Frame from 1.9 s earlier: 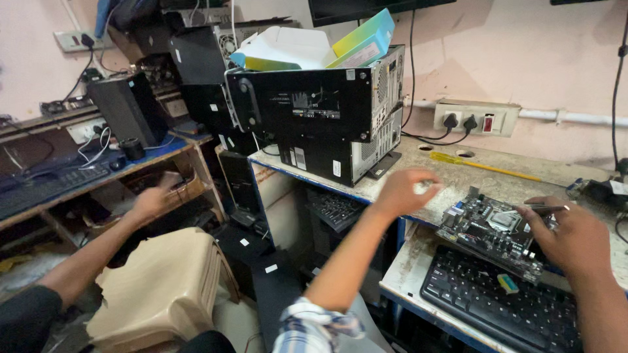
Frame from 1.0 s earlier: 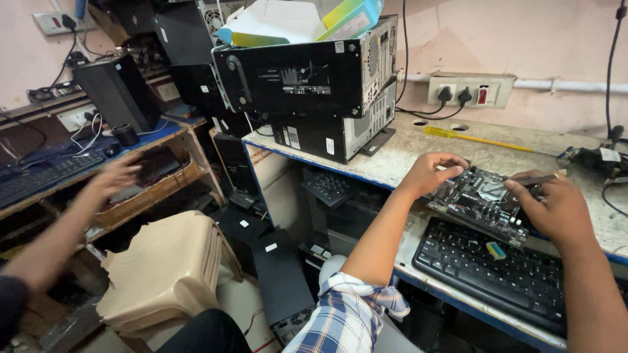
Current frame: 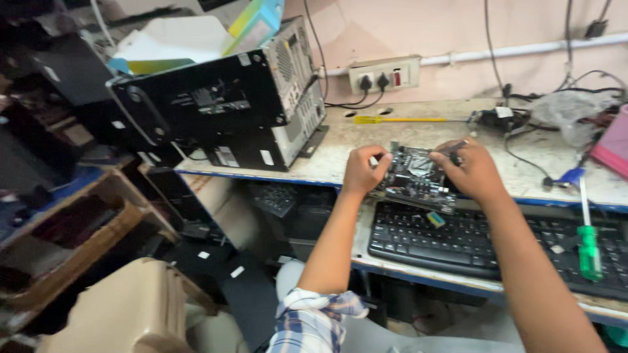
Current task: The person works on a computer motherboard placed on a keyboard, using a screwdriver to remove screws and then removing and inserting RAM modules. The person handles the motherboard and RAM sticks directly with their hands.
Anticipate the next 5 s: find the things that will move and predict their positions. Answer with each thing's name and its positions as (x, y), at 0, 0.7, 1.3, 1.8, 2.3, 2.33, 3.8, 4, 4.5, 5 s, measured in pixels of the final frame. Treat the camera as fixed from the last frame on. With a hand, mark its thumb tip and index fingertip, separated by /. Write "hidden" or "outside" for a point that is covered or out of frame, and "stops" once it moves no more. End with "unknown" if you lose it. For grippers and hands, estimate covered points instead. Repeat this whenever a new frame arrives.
black computer motherboard: (419, 176) (416, 173) (418, 174) (421, 176) (423, 179) (423, 177) (432, 176) (432, 178) (418, 183) (433, 169)
metal tweezers: (452, 148) (456, 145) (462, 144) (458, 142) (464, 140) (465, 139) (462, 133) (445, 134) (382, 194) (297, 275)
left hand: (390, 156)/(388, 159) (387, 149)/(378, 160) (386, 145)/(376, 157) (385, 148)/(381, 158) (392, 154)/(390, 159) (393, 154)/(390, 158) (385, 146)/(385, 152) (388, 146)/(383, 153) (400, 141)/(395, 147) (404, 152)/(400, 155)
right hand: (434, 158)/(438, 158) (440, 143)/(447, 143) (445, 138)/(452, 139) (448, 139)/(452, 144) (448, 149)/(449, 147) (449, 149)/(450, 147) (482, 147)/(482, 146) (468, 154)/(464, 148) (260, 318)/(269, 320) (318, 264)/(337, 256)

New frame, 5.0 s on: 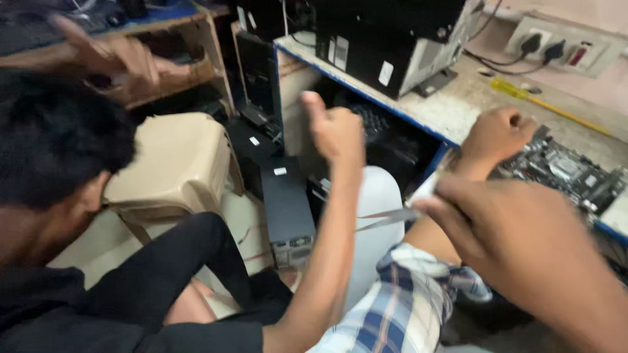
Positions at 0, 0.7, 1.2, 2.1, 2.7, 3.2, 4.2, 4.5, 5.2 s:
black computer motherboard: (559, 174) (561, 181) (559, 183) (561, 171) (566, 170) (562, 163) (568, 168) (564, 159) (567, 152)
metal tweezers: (392, 216) (362, 214) outside (585, 162) (603, 159) (583, 166) outside outside outside
left hand: (537, 139)/(524, 140) (537, 147)/(525, 146) (529, 154)/(521, 149) (529, 158)/(529, 145) (520, 163)/(542, 134) (498, 151)/(516, 129) (547, 196)/(555, 175) (558, 190)/(563, 166) (576, 204)/(574, 179)
right hand: (431, 218)/(453, 219) (412, 243)/(393, 239) outside (618, 169)/(625, 176) outside outside outside outside outside

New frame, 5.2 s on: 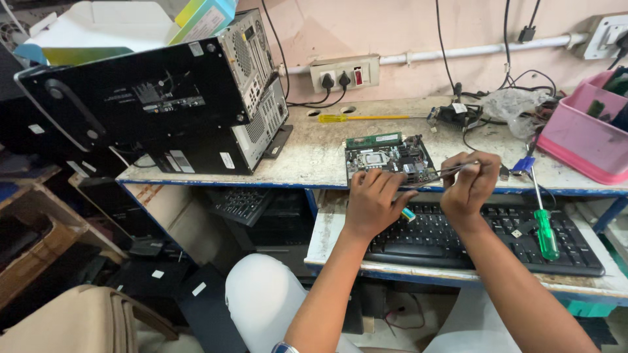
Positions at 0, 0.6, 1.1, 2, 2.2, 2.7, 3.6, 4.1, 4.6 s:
metal tweezers: (446, 172) (440, 171) (459, 183) (450, 189) (450, 191) (450, 192) (437, 198) stops
left hand: (416, 194)/(404, 177) (407, 194)/(405, 185) (399, 190)/(392, 173) stops
right hand: (472, 165)/(468, 160) (420, 178)/(424, 177) (440, 180)/(443, 175) (434, 182)/(435, 173) (436, 182)/(437, 176) (435, 183)/(436, 175) (430, 192)/(432, 186) stops

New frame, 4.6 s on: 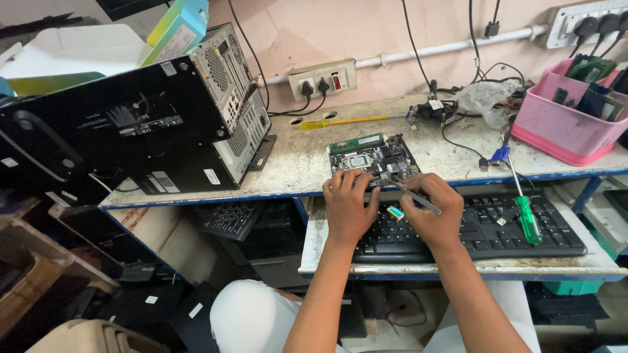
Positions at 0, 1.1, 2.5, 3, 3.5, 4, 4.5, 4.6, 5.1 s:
metal tweezers: (416, 197) (417, 195) (428, 186) (460, 184) (434, 201) (429, 210) (425, 205) (425, 206) (437, 200)
right hand: (408, 193)/(410, 184) (407, 191)/(408, 183) (418, 178)/(421, 169) (444, 171)/(448, 161) (418, 184)/(418, 179) (416, 195)/(414, 189) (411, 190)/(408, 184) (412, 191)/(412, 185) (422, 186)/(426, 182)

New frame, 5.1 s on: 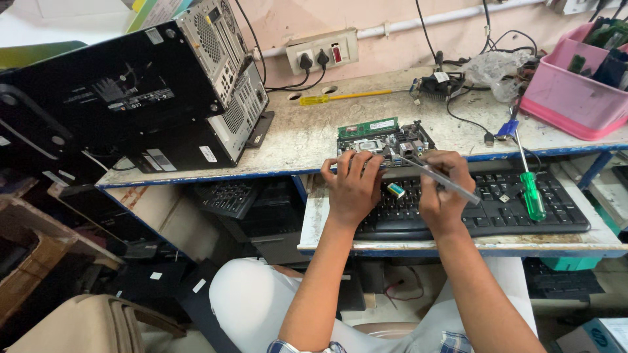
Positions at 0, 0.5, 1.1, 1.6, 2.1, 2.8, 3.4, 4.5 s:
metal tweezers: (444, 180) (448, 176) (439, 178) (438, 179) (436, 178) (441, 179) (465, 185) (473, 166)
left hand: (378, 172)/(379, 159) (378, 172)/(380, 160) (380, 173)/(382, 161) (380, 172)/(382, 162) (380, 173)/(382, 161) (380, 173)/(382, 160) (372, 168)/(366, 161) (377, 171)/(370, 161)
right hand: (429, 165)/(433, 161) (429, 165)/(442, 159) (424, 168)/(432, 165) (425, 168)/(428, 167) (424, 168)/(428, 166) (428, 168)/(432, 165) (446, 170)/(457, 168) (456, 158)/(463, 152)

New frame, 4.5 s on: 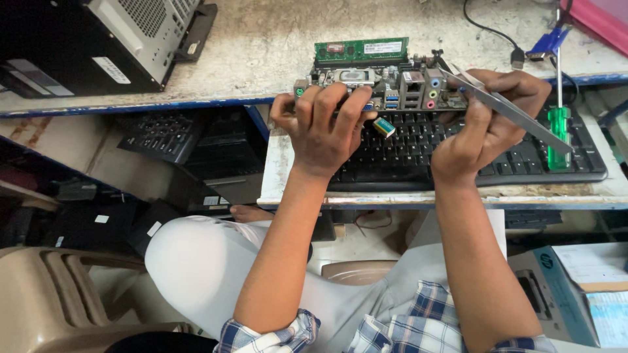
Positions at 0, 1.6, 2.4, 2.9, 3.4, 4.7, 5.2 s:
black computer motherboard: (378, 82) (384, 82) (382, 81) (386, 72) (379, 65) (398, 81) (397, 82)
metal tweezers: (505, 108) (455, 145) (452, 157) (441, 150) (433, 143) (496, 101) (456, 125)
left hand: (373, 108)/(365, 93) (368, 110)/(374, 98) (362, 109)/(366, 106) (394, 104)/(385, 104) (407, 90)/(404, 87) (395, 113)/(345, 81) (386, 116)/(352, 88)
right hand: (484, 95)/(497, 87) (442, 116)/(442, 111) (429, 129)/(433, 121) (410, 120)/(410, 113) (428, 115)/(428, 106) (475, 96)/(466, 91) (429, 116)/(432, 112)

